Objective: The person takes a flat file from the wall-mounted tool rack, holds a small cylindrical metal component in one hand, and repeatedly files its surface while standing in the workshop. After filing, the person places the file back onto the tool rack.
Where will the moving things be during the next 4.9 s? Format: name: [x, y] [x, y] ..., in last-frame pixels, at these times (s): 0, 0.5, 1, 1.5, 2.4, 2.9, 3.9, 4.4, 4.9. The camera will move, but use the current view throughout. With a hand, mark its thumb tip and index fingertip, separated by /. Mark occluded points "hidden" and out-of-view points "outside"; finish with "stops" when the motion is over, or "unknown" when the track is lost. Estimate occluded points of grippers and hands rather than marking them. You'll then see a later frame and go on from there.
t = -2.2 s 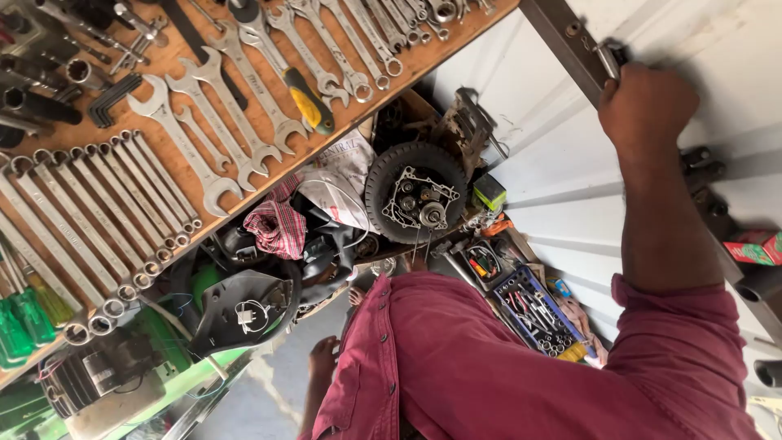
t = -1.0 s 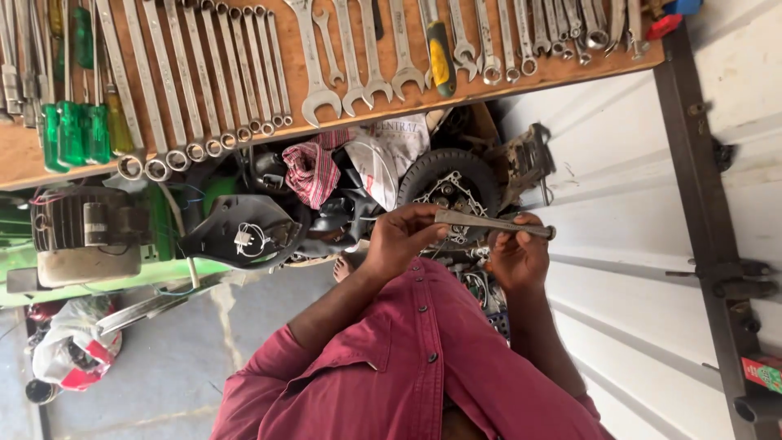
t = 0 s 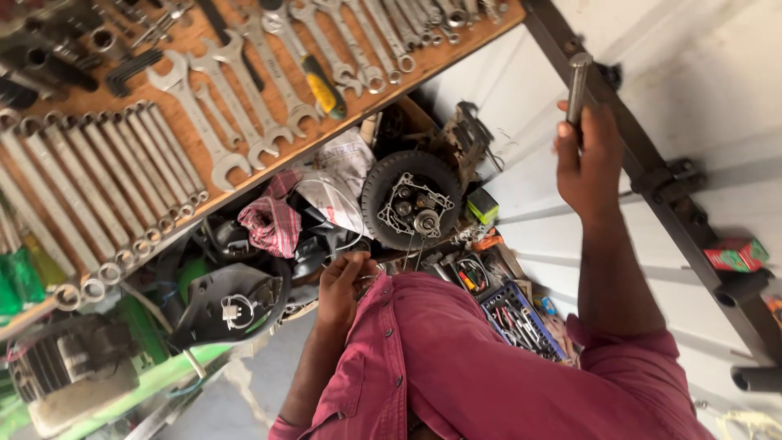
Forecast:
flat steel chisel-like file: [575, 108] [531, 144] [639, 126] [641, 125] [639, 132] [591, 133] stops
cylindrical metal component with rod handle: hidden hidden hidden hidden hidden outside outside outside [576, 344]
left hand: [350, 255]/[364, 255] [369, 258]/[382, 261] [351, 297]/[354, 302] [332, 316]/[334, 320] [325, 306]/[326, 308] [333, 304]/[330, 305] [334, 342]/[329, 338] [340, 321]/[335, 326] [455, 322]/[463, 293]
right hand: [561, 120]/[561, 107] [532, 154]/[537, 144] [643, 145]/[653, 132] [645, 148]/[657, 133] [670, 148]/[677, 147] [743, 342]/[690, 330] outside/[777, 427] outside [571, 342]/[558, 347]

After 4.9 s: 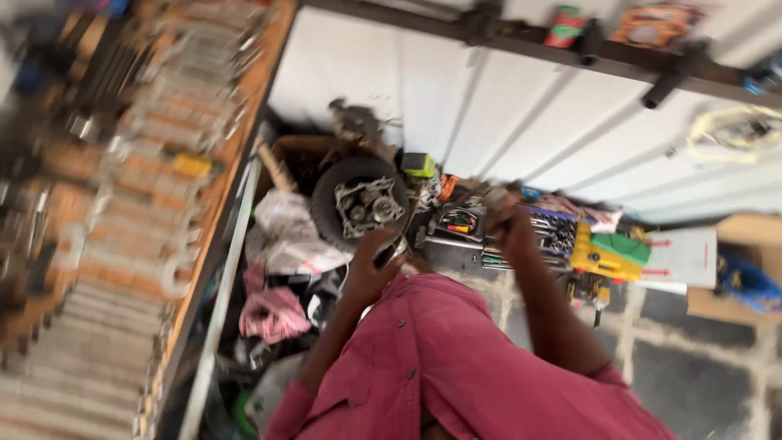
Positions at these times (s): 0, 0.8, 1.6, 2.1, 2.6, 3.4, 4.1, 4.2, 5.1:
cylindrical metal component with rod handle: [492, 202] [397, 239] [414, 249] [412, 240] [387, 209] [353, 209] [349, 215] [350, 214] [346, 206]
left hand: [400, 260]/[390, 233] [381, 234]/[391, 221] [400, 245]/[403, 231] [390, 240]/[394, 225] [360, 221]/[362, 209] [354, 222]/[350, 213] [329, 234]/[341, 233] [329, 231]/[336, 229] [321, 237]/[324, 227]
right hand: [513, 201]/[507, 214] [424, 234]/[420, 216] [424, 269]/[437, 235] [443, 234]/[442, 254] [429, 187]/[446, 210] [379, 205]/[361, 190] [351, 188]/[368, 197] [350, 186]/[364, 194] [343, 170]/[362, 190]

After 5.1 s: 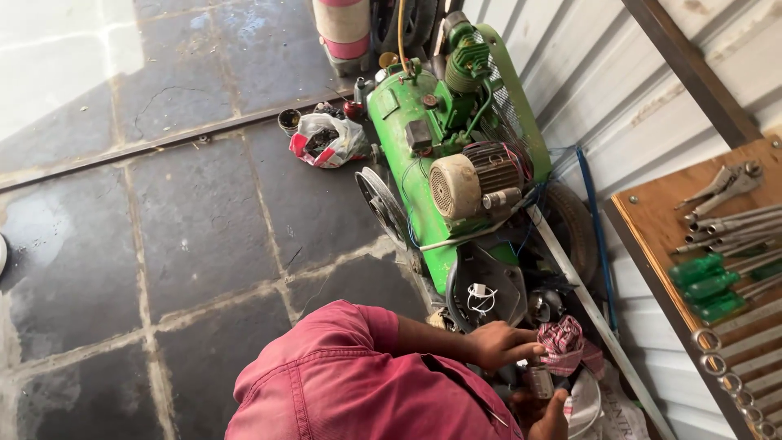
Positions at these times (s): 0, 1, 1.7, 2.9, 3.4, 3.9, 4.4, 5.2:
cylindrical metal component with rod handle: [539, 381] [539, 388] [539, 392] [456, 326] [321, 296] [219, 246] [150, 154] [92, 86]
left hand: [538, 351]/[540, 348] [537, 359]/[528, 358] [537, 359]/[530, 360] [427, 303]/[427, 315] [288, 292]/[298, 295] [189, 251]/[204, 258] [123, 171]/[144, 177] [66, 104]/[91, 113]
right hand: [567, 393]/[531, 378] [538, 393]/[550, 383] [556, 401]/[536, 385] [452, 340]/[465, 310] [323, 307]/[327, 279] [213, 253]/[216, 235] [148, 158]/[143, 147] [88, 80]/[86, 80]

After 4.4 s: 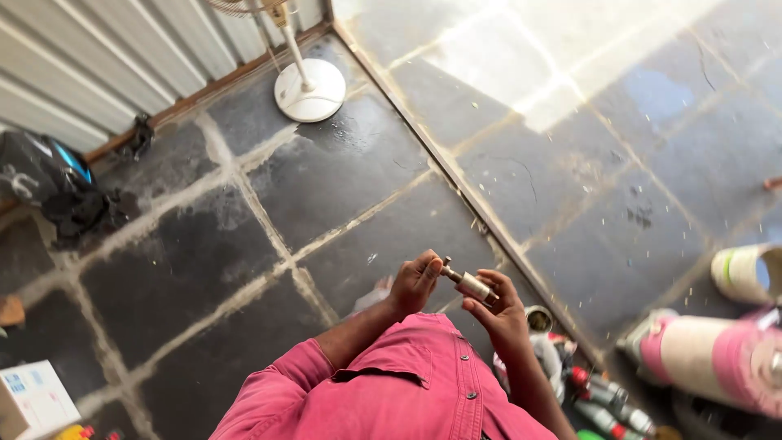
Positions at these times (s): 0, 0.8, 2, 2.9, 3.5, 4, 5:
cylindrical metal component with rod handle: [473, 287] [527, 154] [500, 164] [346, 261] [264, 365] [249, 426] [223, 437]
left hand: [439, 262]/[440, 274] [491, 137]/[491, 157] [467, 163]/[476, 178] [320, 299]/[336, 292] [268, 418]/[281, 392] outside outside
right hand: [467, 301]/[478, 273] [534, 156]/[531, 141] [516, 157]/[513, 181] [356, 239]/[365, 243] [263, 334]/[270, 323] [244, 396]/[254, 379] [224, 394]/[225, 385]

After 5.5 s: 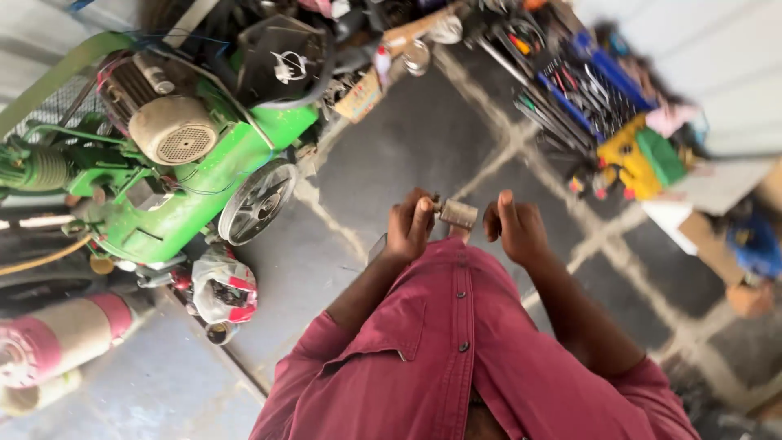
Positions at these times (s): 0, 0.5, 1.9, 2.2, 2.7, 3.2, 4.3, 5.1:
cylindrical metal component with rod handle: [458, 214] [455, 203] [406, 108] [427, 105] [432, 112] [423, 102] [424, 108] [430, 107]
left hand: [424, 194]/[432, 207] [424, 189]/[430, 198] [369, 99]/[386, 119] [398, 94]/[404, 115] [406, 95]/[410, 107] [392, 86]/[403, 111] [417, 74]/[435, 113] [416, 73]/[439, 106]
right hand: [508, 210]/[501, 232] [508, 187]/[491, 218] [436, 107]/[436, 127] [446, 83]/[435, 121] [451, 94]/[431, 121] [427, 129]/[433, 83] [402, 122]/[420, 85] [425, 119]/[438, 66]

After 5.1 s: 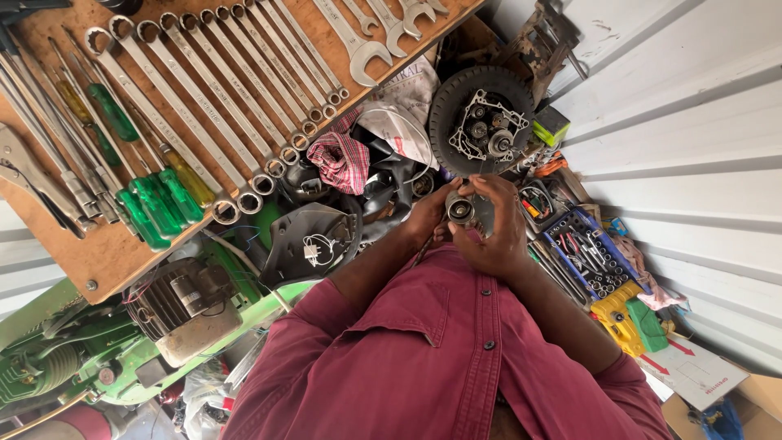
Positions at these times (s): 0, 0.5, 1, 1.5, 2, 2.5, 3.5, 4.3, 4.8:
cylindrical metal component with rod handle: [461, 210] [460, 212] [461, 211] [458, 214] [458, 214] [462, 216] [484, 228] [461, 217] [459, 219]
left hand: [452, 178]/[467, 211] [452, 178]/[465, 210] [451, 179]/[456, 215] [450, 180]/[462, 213] [449, 182]/[458, 216] [450, 185]/[460, 216] [471, 203]/[477, 212] [438, 197]/[443, 209] [433, 199]/[441, 205]
right hand: [455, 220]/[478, 181] [449, 220]/[474, 188] [455, 219]/[471, 191] [450, 225]/[466, 195] [448, 223]/[471, 192] [456, 227]/[463, 200] [471, 250]/[511, 205] [461, 234]/[479, 205] [451, 239]/[468, 209]

